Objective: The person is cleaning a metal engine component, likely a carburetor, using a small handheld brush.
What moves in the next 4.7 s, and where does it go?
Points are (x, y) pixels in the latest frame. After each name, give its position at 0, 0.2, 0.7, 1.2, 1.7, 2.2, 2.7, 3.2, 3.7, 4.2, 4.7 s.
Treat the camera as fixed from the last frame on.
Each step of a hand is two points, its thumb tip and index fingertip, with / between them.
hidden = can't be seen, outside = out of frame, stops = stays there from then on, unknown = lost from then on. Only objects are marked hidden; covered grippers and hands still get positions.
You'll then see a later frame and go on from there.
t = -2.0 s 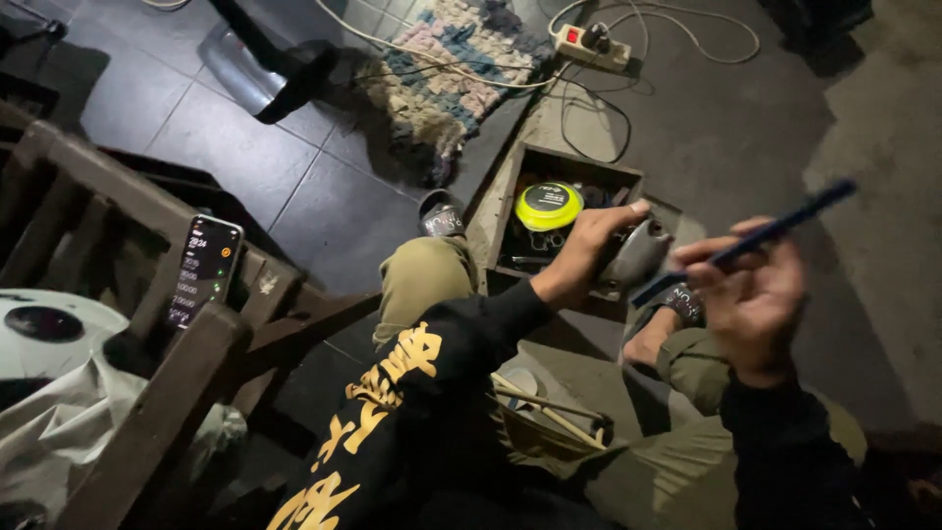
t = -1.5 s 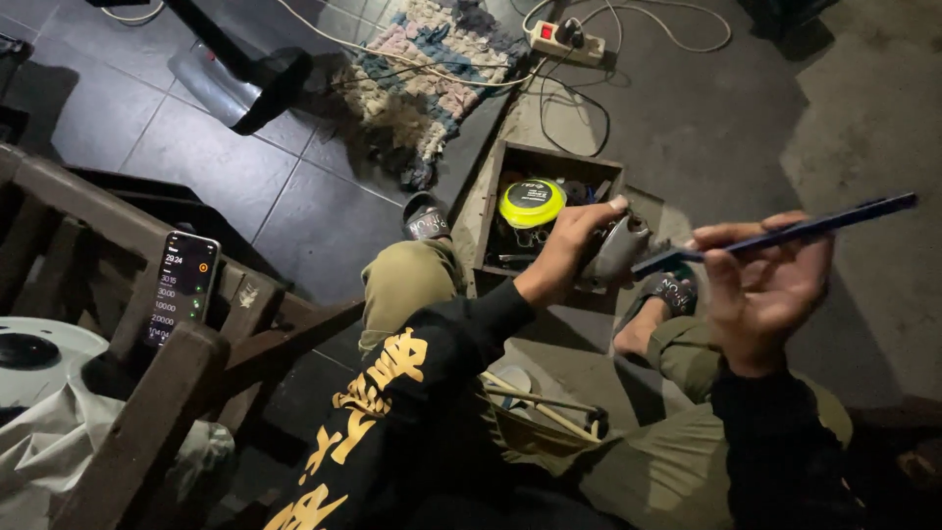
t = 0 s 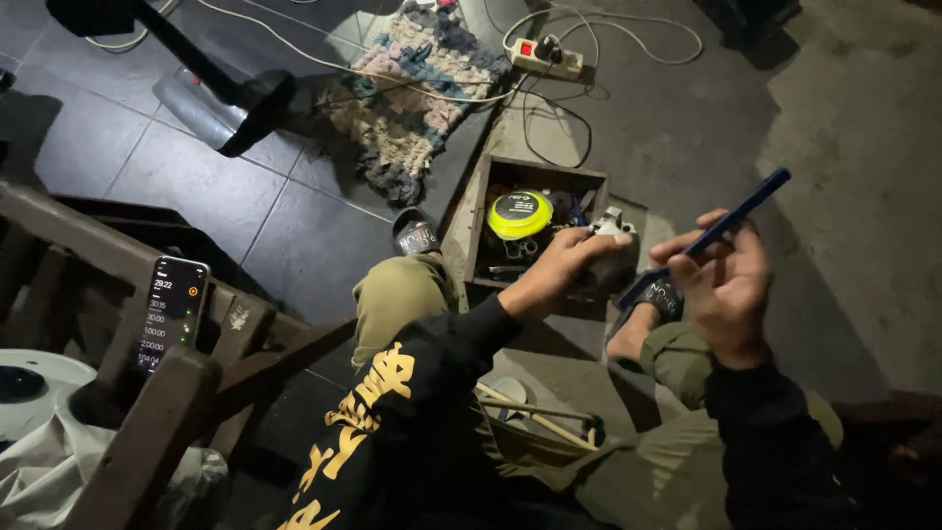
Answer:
blue long-handled brush: (706, 238) (741, 221) (701, 236) (708, 235) (726, 226) (689, 242) (741, 228) (729, 237) (706, 243) (796, 253) (718, 277)
left hand: (625, 239)/(610, 261) (624, 234)/(611, 263) (619, 207)/(618, 219) (616, 206)/(612, 225) (597, 201)/(609, 225) (601, 210)/(617, 228) (616, 230)/(626, 236) (620, 234)/(622, 255) (617, 233)/(623, 250) (593, 204)/(636, 239) (586, 202)/(610, 223)
right hand: (682, 254)/(707, 222) (703, 240)/(732, 211) (665, 251)/(701, 220) (674, 249)/(707, 219) (687, 239)/(723, 213) (662, 257)/(690, 228) (693, 243)/(727, 219) (688, 246)/(718, 232) (668, 258)/(702, 232) (744, 242)/(779, 228) (650, 277)/(684, 270)

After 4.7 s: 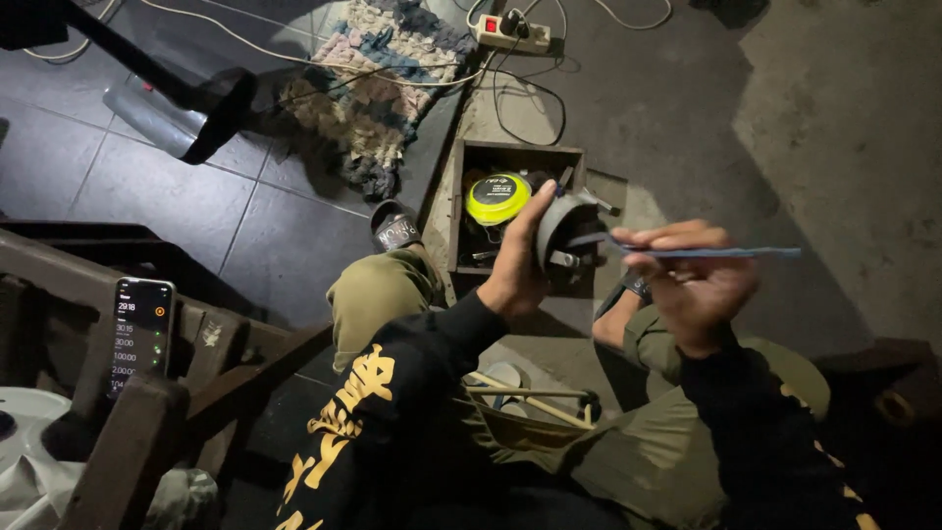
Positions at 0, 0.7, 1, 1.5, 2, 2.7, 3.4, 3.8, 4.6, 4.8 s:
grey rounded metal engine part: (568, 238) (584, 241) (593, 246) (585, 243) (588, 248) (605, 254) (571, 237) (581, 253) (555, 208) (519, 210)
blue long-handled brush: (687, 252) (679, 263) (697, 266) (716, 249) (696, 248) (732, 230) (723, 223) (684, 230) (727, 162) (665, 160)
left hand: (553, 184)/(580, 203) (587, 214)/(600, 208) (599, 220)/(616, 214) (587, 215)/(604, 212) (586, 207)/(603, 225) (627, 302)/(620, 219) (574, 206)/(594, 223) (610, 238)/(601, 242) (539, 199)/(554, 182) (497, 198)/(537, 180)
right hand: (621, 257)/(654, 247) (606, 246)/(640, 260) (621, 245)/(650, 256) (655, 233)/(678, 248) (632, 238)/(655, 242) (676, 231)/(685, 225) (696, 229)/(694, 219) (657, 238)/(651, 239) (756, 154)/(723, 151) (689, 151)/(663, 153)

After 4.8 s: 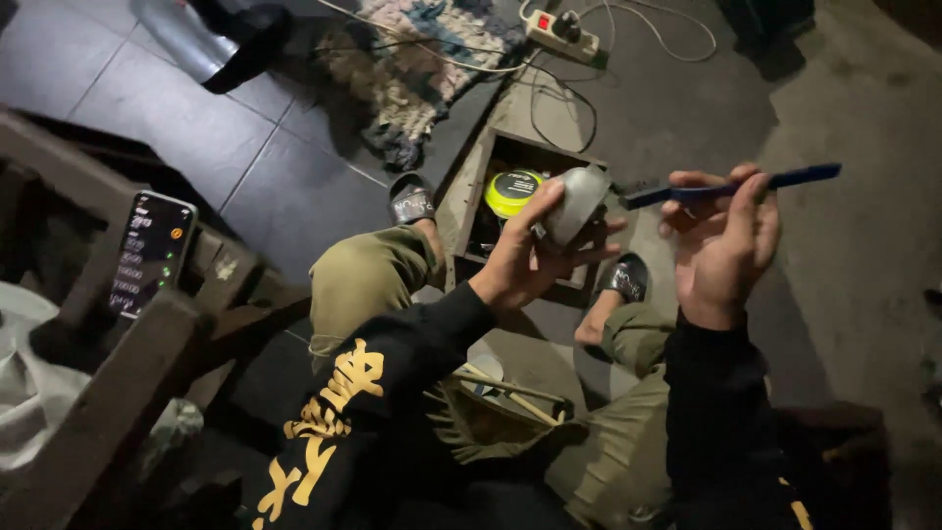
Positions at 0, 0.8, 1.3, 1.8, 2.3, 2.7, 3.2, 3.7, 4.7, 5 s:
grey rounded metal engine part: (575, 206) (591, 191) (602, 184) (607, 203) (614, 210) (613, 223) (623, 241) (620, 241) (609, 218) (611, 214)
blue long-handled brush: (730, 187) (695, 206) (762, 205) (738, 241) (776, 223) (747, 238) (760, 230) (775, 217) (756, 212) (750, 221)
left hand: (559, 190)/(596, 181) (584, 163)/(605, 178) (586, 165)/(613, 139) (580, 158)/(626, 146) (608, 214)/(633, 154) (621, 259)/(627, 159) (629, 283)/(644, 186) (627, 273)/(641, 180) (633, 255)/(622, 205) (639, 240)/(625, 201)
right hand: (757, 183)/(729, 180) (631, 212)/(638, 211) (699, 210)/(696, 204) (687, 248)/(689, 240) (714, 237)/(710, 233) (689, 247)/(694, 242) (695, 253)/(693, 243) (713, 229)/(712, 222) (725, 215)/(717, 218) (717, 217)/(711, 217)

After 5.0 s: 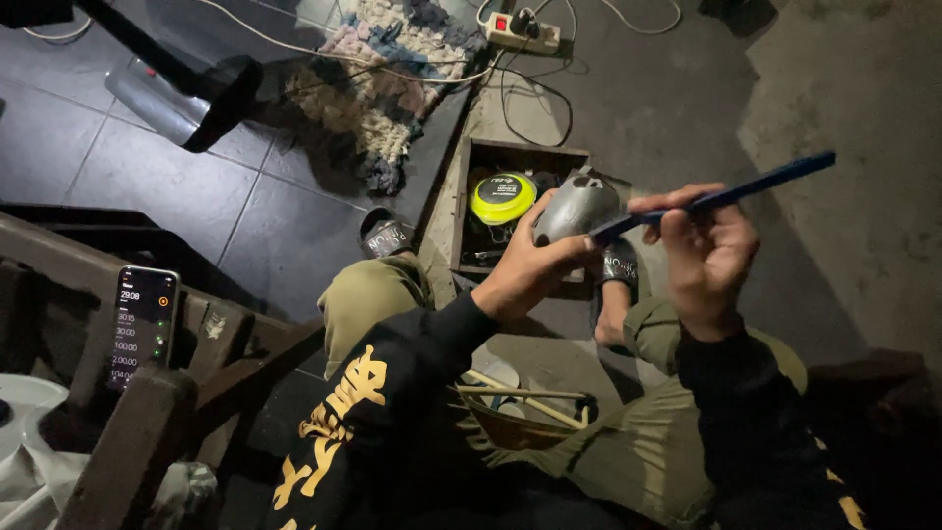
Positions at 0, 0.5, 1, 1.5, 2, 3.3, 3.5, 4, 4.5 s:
grey rounded metal engine part: (575, 213) (578, 223) (581, 227) (574, 231) stops
blue long-handled brush: (712, 200) (718, 200) (737, 205) (692, 231) (714, 213) (722, 209) (720, 227) (712, 215) (726, 216)
left hand: (604, 237)/(589, 197) (557, 188)/(575, 193) (566, 199)/(581, 195) (556, 198)/(584, 201) (554, 197)/(575, 208) (556, 195)/(573, 205) (556, 197)/(570, 206) (557, 195)/(577, 209) (562, 188)/(583, 208)
right hand: (677, 202)/(675, 201) (659, 217)/(658, 214) (661, 229)/(669, 213) (637, 255)/(639, 234) (644, 242)/(643, 231) (657, 236)/(657, 225) (651, 250)/(657, 241) (645, 239)/(656, 235) (649, 231)/(662, 236)

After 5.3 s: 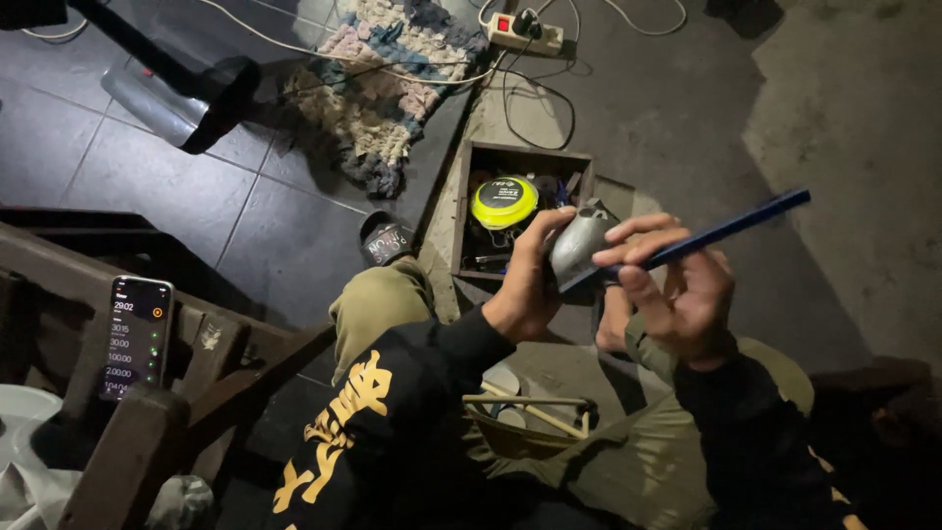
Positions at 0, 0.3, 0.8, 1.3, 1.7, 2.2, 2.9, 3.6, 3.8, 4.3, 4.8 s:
blue long-handled brush: (686, 246) (696, 240) (746, 220) (712, 232) (736, 248) (705, 239) (702, 238) (711, 234) (713, 233) (741, 225) (690, 242)
left hand: (569, 209)/(591, 227) (564, 207)/(586, 224) (567, 207)/(587, 220) (569, 210)/(589, 227) (572, 207)/(590, 226) (577, 196)/(587, 211) (582, 196)/(595, 217) (578, 201)/(590, 215) (579, 208)/(592, 218) (581, 204)/(593, 211) (578, 212)/(592, 217)
right hand: (636, 262)/(635, 258) (641, 258)/(642, 253) (679, 230)/(678, 228) (653, 249)/(659, 249) (660, 261)/(671, 257) (644, 249)/(655, 244) (643, 246)/(646, 246) (660, 241)/(660, 243) (653, 246)/(655, 246) (668, 237)/(668, 237) (639, 250)/(642, 251)

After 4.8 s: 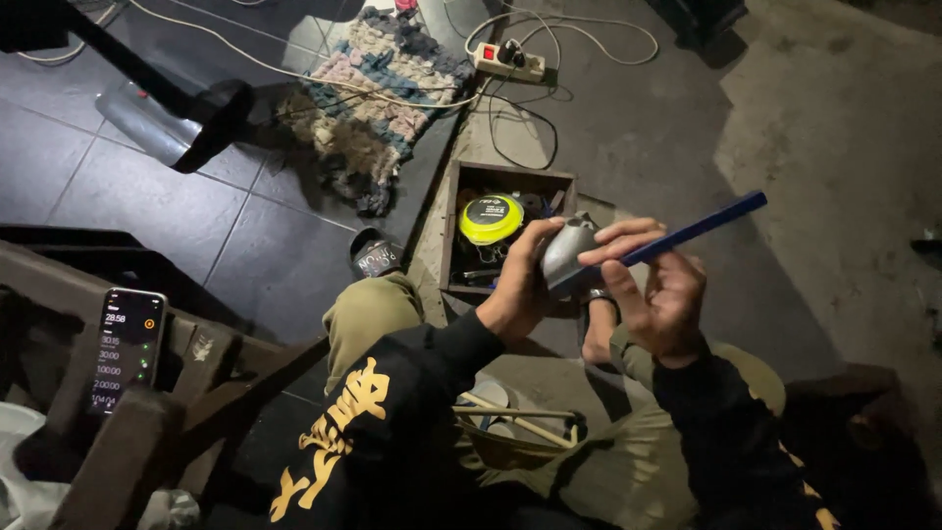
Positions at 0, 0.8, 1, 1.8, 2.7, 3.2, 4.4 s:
blue long-handled brush: (659, 246) (698, 231) (692, 238) (674, 248) (664, 260) (698, 234) (712, 233)
left hand: (559, 223)/(573, 229) (562, 218)/(577, 231) (558, 220)/(572, 229) (562, 224)/(576, 238) (562, 222)/(580, 236) (558, 220)/(576, 237) (572, 231)/(590, 251)
right hand: (614, 254)/(617, 256) (635, 244)/(635, 249) (633, 248)/(635, 250) (618, 258)/(625, 261) (612, 264)/(621, 269) (631, 247)/(636, 253) (639, 247)/(642, 253)

